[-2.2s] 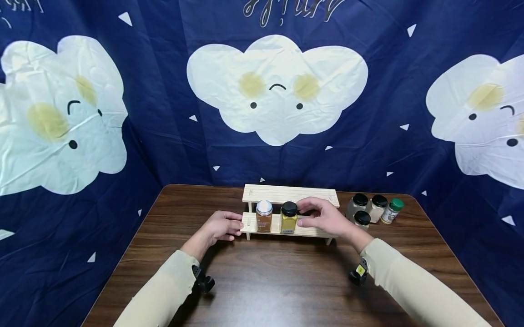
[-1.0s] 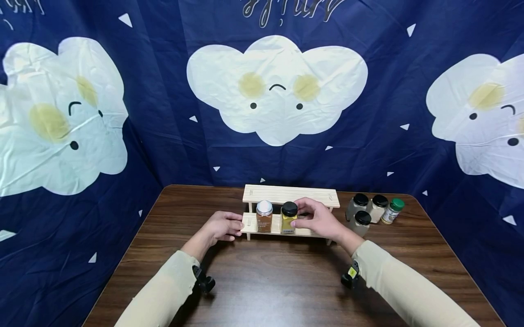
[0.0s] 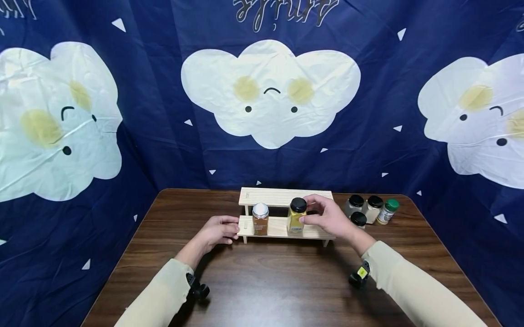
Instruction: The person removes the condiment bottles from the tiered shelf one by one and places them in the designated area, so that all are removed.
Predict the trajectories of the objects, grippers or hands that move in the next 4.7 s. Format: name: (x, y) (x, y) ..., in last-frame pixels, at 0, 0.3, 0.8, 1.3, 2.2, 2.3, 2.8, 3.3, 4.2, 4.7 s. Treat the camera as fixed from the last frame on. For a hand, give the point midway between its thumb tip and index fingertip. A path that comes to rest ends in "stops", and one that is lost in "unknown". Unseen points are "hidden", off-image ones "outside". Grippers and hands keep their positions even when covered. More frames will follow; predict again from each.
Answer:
yellow spice jar with black lid: (296, 215) (308, 210) (335, 203) (366, 203) (380, 219) (378, 222) (373, 227) stops
right hand: (293, 213) (306, 207) (336, 198) (366, 199) (380, 217) (379, 219) (373, 225) (373, 227) (377, 219) (370, 207)

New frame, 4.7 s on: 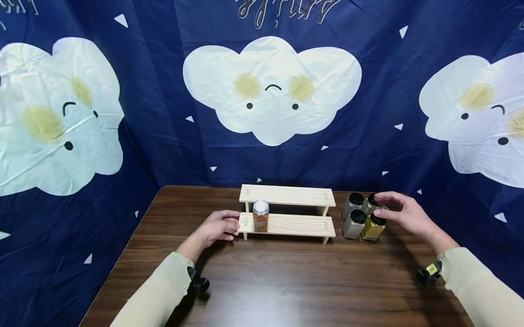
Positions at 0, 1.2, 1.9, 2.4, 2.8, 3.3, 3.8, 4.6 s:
orange spice jar with silver lid: (260, 216) (260, 216) (260, 216) (261, 217) (261, 217) (261, 217) (262, 215) (293, 205)
right hand: (369, 205) (283, 207) (264, 211) (259, 215) (258, 215) (257, 216) (260, 213) (291, 201)

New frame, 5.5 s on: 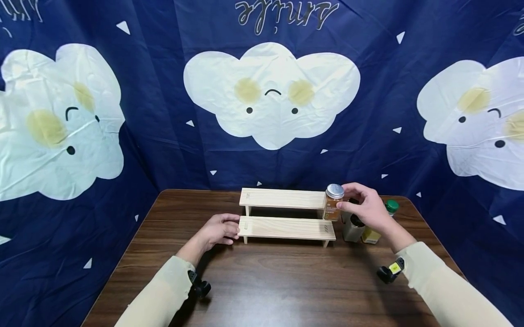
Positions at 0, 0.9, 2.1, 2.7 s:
orange spice jar with silver lid: (332, 203) (384, 203) (397, 224) (391, 229)
right hand: (332, 198) (386, 198) (399, 222) (392, 228)

